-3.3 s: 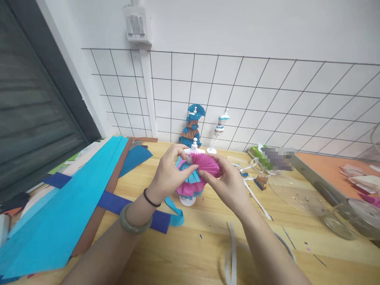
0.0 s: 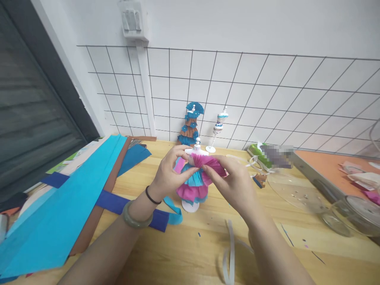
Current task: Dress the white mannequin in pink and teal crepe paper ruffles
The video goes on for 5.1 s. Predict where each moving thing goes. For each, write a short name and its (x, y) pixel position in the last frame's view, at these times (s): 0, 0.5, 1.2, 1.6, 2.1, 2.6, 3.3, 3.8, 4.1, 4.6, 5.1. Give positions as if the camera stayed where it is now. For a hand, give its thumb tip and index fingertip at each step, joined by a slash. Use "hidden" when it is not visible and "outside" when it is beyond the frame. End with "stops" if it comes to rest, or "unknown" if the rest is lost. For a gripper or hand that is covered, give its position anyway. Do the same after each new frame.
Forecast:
white mannequin in pink and teal ruffled skirt: (192, 179) (192, 182) (188, 187) stops
pleated pink crepe paper ruffle: (208, 165) (207, 166) (206, 170) (206, 170) (207, 171) stops
left hand: (196, 169)/(188, 162) (199, 175)/(184, 160) (197, 172)/(183, 160) (198, 174)/(183, 160) (199, 177)/(184, 161) (199, 177)/(183, 161) (199, 178)/(184, 161) (198, 178)/(185, 161) (198, 177)/(186, 161) (200, 183)/(188, 162) (202, 180)/(191, 160)
right hand: (205, 167)/(204, 165) (203, 168)/(205, 169) (204, 174)/(201, 171) (206, 174)/(202, 174) stops

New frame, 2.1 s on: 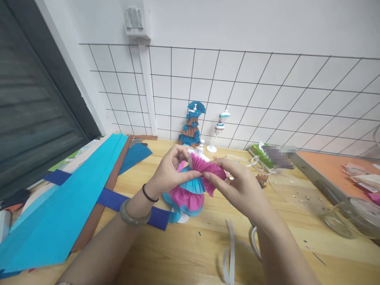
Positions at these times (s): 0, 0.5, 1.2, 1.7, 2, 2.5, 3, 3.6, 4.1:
left hand: (201, 176)/(186, 160) (201, 176)/(185, 160) (200, 177)/(185, 160) (199, 177)/(186, 160) (199, 177)/(187, 160) (201, 182)/(190, 161) (203, 180)/(193, 159) stops

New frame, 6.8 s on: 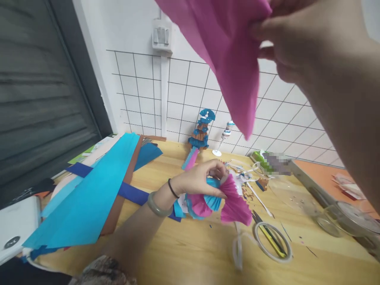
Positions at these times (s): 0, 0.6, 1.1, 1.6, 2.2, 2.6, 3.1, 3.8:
white mannequin in pink and teal ruffled skirt: (209, 198) (204, 195) (204, 194) (204, 190) (203, 185) stops
pleated pink crepe paper ruffle: (235, 203) (233, 194) (232, 193) (226, 185) (220, 179) (222, 179) (224, 178) (225, 177)
long flat pink crepe paper sheet: (223, 44) (118, 85) (138, 166) stops
left hand: (228, 201)/(225, 178) (225, 195)/(224, 173) (224, 191)/(222, 170) (218, 183)/(213, 163) (214, 178)/(206, 161) (213, 179)/(205, 161) (213, 183)/(209, 161) (216, 184)/(214, 159)
right hand: (250, 22)/(249, 16) (147, 55)/(144, 77) (203, 86)/(196, 99) unknown

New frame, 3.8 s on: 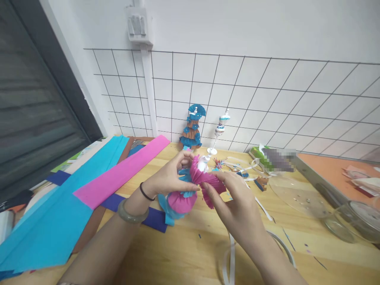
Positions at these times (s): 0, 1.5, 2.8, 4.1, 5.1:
left hand: (199, 191)/(197, 161) (201, 192)/(198, 162) (205, 198)/(202, 165) (203, 188)/(205, 162) (208, 198)/(207, 168)
right hand: (208, 186)/(206, 179) (209, 187)/(208, 177) (210, 188)/(210, 173) (216, 191)/(214, 167) (218, 188)/(219, 163)

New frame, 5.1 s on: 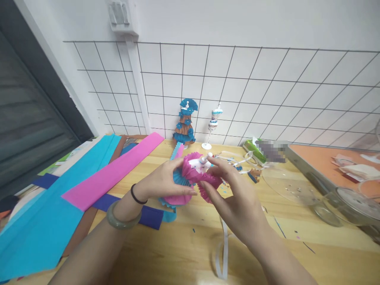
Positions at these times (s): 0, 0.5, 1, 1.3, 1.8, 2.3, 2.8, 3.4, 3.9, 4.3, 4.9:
left hand: (198, 193)/(198, 163) (198, 189)/(199, 159) (197, 184)/(200, 164) (199, 184)/(203, 166) (199, 185)/(205, 167) (197, 190)/(207, 159) (198, 181)/(208, 164) (197, 179)/(206, 171) (196, 177)/(206, 169) (197, 177)/(204, 172) (196, 176)/(196, 179)
right hand: (207, 183)/(207, 157) (207, 184)/(206, 159) (206, 184)/(205, 160) (207, 185)/(206, 161) (206, 186)/(208, 161) (207, 184)/(206, 164) (205, 185)/(202, 169) (205, 185)/(204, 166) (207, 185)/(204, 168) (206, 185)/(206, 167) (206, 184)/(208, 165)

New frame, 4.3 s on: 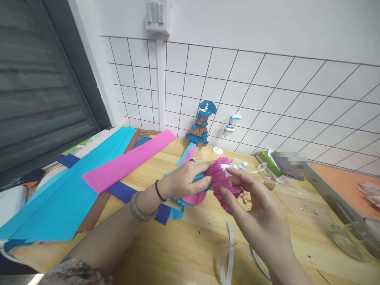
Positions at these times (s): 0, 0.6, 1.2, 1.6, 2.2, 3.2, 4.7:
left hand: (214, 180)/(221, 176) (214, 178)/(212, 182) (220, 187)/(219, 181) (220, 186)/(214, 183) (217, 184)/(218, 180) (212, 179)/(211, 173) (215, 185)/(211, 174)
right hand: (225, 189)/(226, 171) (224, 188)/(227, 169) (225, 186)/(227, 169) (227, 186)/(230, 167) (225, 188)/(229, 167) (230, 181)/(230, 178) (224, 184)/(223, 186)

